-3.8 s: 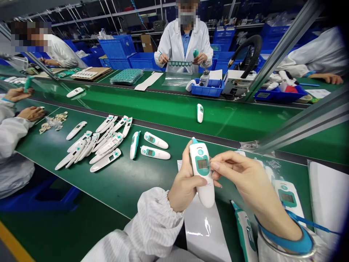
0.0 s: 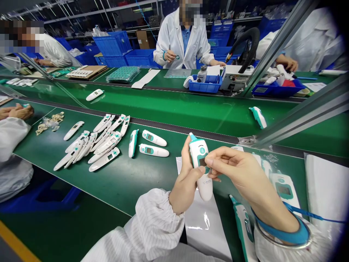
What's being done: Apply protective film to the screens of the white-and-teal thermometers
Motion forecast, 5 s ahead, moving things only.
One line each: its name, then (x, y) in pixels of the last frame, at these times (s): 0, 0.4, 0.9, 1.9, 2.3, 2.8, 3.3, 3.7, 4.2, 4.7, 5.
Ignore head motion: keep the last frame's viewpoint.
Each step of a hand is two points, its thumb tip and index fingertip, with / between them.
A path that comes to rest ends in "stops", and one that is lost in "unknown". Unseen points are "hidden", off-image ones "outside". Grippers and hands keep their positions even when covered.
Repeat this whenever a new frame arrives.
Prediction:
white-and-teal thermometer: hidden hidden hidden (220, 119) (265, 122) stops
white-and-teal thermometer: (243, 229) (243, 229) (243, 229) (243, 229) (243, 229) (226, 183) (212, 158) stops
glossy white film backing sheet: (202, 217) (202, 217) (202, 217) (202, 217) (202, 217) (216, 213) (211, 211) (209, 208) (203, 203) (204, 196) (205, 196)
left hand: (205, 166)/(190, 137) (201, 159)/(189, 137) (207, 186)/(196, 137) (180, 182)/(172, 165) (190, 197)/(180, 171) (191, 195)/(187, 173) (187, 186)/(178, 164) (190, 179)/(175, 157) (195, 169)/(194, 168) (199, 167)/(197, 173) (200, 167)/(195, 174)
right hand: (204, 158)/(206, 161) (214, 151)/(207, 159) (199, 163)/(196, 144) (216, 115)/(219, 114) (222, 158)/(230, 162) (217, 176)/(224, 170) (214, 185)/(215, 181) (206, 191)/(207, 177) (206, 185)/(208, 173) (200, 173)/(199, 173) (200, 173)/(199, 170)

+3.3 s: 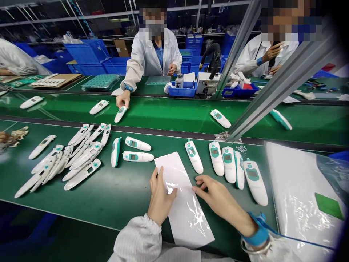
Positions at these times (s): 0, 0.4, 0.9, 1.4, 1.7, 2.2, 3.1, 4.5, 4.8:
white-and-teal thermometer: (121, 114) (121, 114) (121, 114) (121, 114) (121, 114) (121, 114) (121, 114) (169, 150) (174, 154)
glossy white film backing sheet: (183, 199) (184, 199) (174, 193) (172, 185) (172, 186) (174, 184) (175, 182) (128, 180) (128, 176)
left hand: (173, 187)/(163, 167) (175, 179)/(160, 160) (178, 168)/(177, 168) (181, 166)/(180, 172) (182, 166)/(178, 173) (182, 165)/(179, 172) (184, 166)/(181, 165) (162, 169)/(163, 172) (165, 168)/(168, 171)
right hand: (196, 180)/(197, 177) (191, 188)/(191, 175) (189, 181)/(191, 170) (182, 172)/(182, 171) (183, 171)/(181, 169) (188, 171)/(187, 173) (188, 171)/(188, 173) (173, 154)/(175, 149) (175, 160)/(172, 155)

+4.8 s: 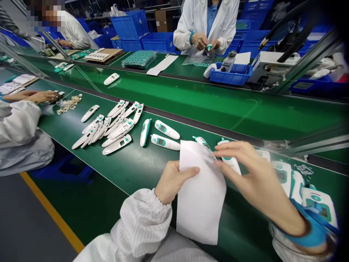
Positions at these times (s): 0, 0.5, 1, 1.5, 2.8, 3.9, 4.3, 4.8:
glossy white film backing sheet: (200, 192) (217, 195) (232, 199) hidden hidden (257, 239) (252, 231) (203, 205)
left hand: (202, 167)/(202, 170) (206, 167)/(207, 186) (208, 168)/(206, 185) (206, 149)/(215, 160) (220, 166)/(207, 169) (229, 181)/(228, 185) (227, 177)/(224, 182) (206, 167)/(207, 168)
right hand: (215, 161)/(211, 154) (212, 175)/(212, 178) (217, 176)/(224, 182) (226, 174)/(234, 135) (247, 172)/(246, 180) (238, 182)/(240, 188) (237, 180)/(234, 180) (228, 177)/(225, 178)

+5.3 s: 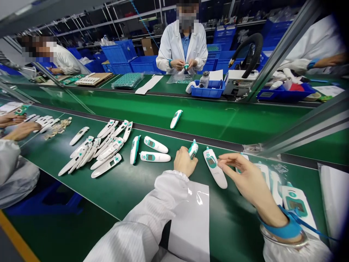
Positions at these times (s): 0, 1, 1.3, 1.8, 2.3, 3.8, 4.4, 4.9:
white-and-teal thermometer: (192, 152) (186, 165) (184, 167) (181, 166) (172, 161) (176, 175) stops
white-and-teal thermometer: (176, 119) (176, 119) (176, 119) (176, 119) (208, 125) hidden hidden hidden
small clear screen film: (216, 164) (201, 164) (206, 164) (203, 170) (190, 161) (190, 165) stops
left hand: (196, 158)/(190, 152) (204, 170)/(198, 155) (208, 168)/(201, 157) (204, 166)/(196, 164) (190, 156)/(182, 150) (186, 172)/(178, 136) (187, 176)/(177, 136) (190, 165)/(176, 137)
right hand: (218, 163)/(220, 159) (200, 162)/(203, 156) (205, 168)/(208, 159) (207, 172)/(208, 174) (206, 124)/(210, 123) (191, 160)/(194, 164) (192, 160)/(195, 164) (192, 163)/(194, 168)

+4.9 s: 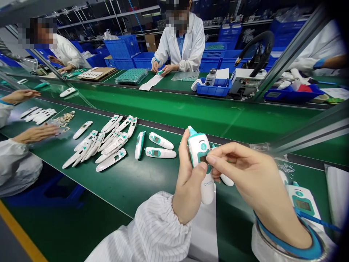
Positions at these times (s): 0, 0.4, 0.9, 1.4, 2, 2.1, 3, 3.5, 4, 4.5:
white-and-teal thermometer: (202, 166) (210, 169) (209, 138) (240, 124) (251, 127) stops
glossy white film backing sheet: (201, 222) (201, 222) (201, 222) (201, 222) (207, 211) stops
left hand: (206, 159)/(188, 131) (203, 157)/(190, 132) (196, 158)/(190, 136) (197, 187)/(194, 171) (200, 177)/(200, 178) (200, 177)/(200, 178) (200, 178)/(201, 178) (200, 177)/(202, 177) (202, 178)/(204, 179) (203, 177)/(204, 178)
right hand: (207, 157)/(209, 162) (205, 151)/(201, 135) (206, 146)/(209, 143) (229, 127)/(235, 118) (206, 180)/(205, 179) (207, 180)/(205, 180) (207, 182)/(205, 180) (210, 180)/(210, 176) (212, 181)/(211, 183) (212, 181)/(209, 181)

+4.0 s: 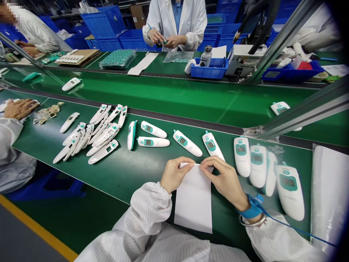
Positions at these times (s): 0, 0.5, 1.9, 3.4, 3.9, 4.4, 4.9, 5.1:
white-and-teal thermometer: (188, 143) (188, 143) (187, 133) (201, 153) (202, 152) (201, 152) (202, 158) (204, 161)
glossy white film backing sheet: (194, 196) (194, 196) (205, 205) stops
small clear screen film: hidden hidden (221, 159) (205, 145) (205, 145) (204, 146) (203, 148) (203, 148)
left hand: (194, 164)/(196, 165) (195, 164)/(196, 164) (192, 139)/(186, 130) (211, 165)/(195, 126) (212, 164)/(193, 125) (207, 147)/(192, 123) (206, 158)/(203, 129) (203, 162)/(207, 136)
right hand: (204, 167)/(203, 169) (204, 166)/(201, 167) (224, 155)/(225, 156) (209, 142)/(213, 143) (209, 142)/(214, 144) (210, 145)/(212, 146) (221, 131)/(215, 135) (228, 126)/(220, 128)

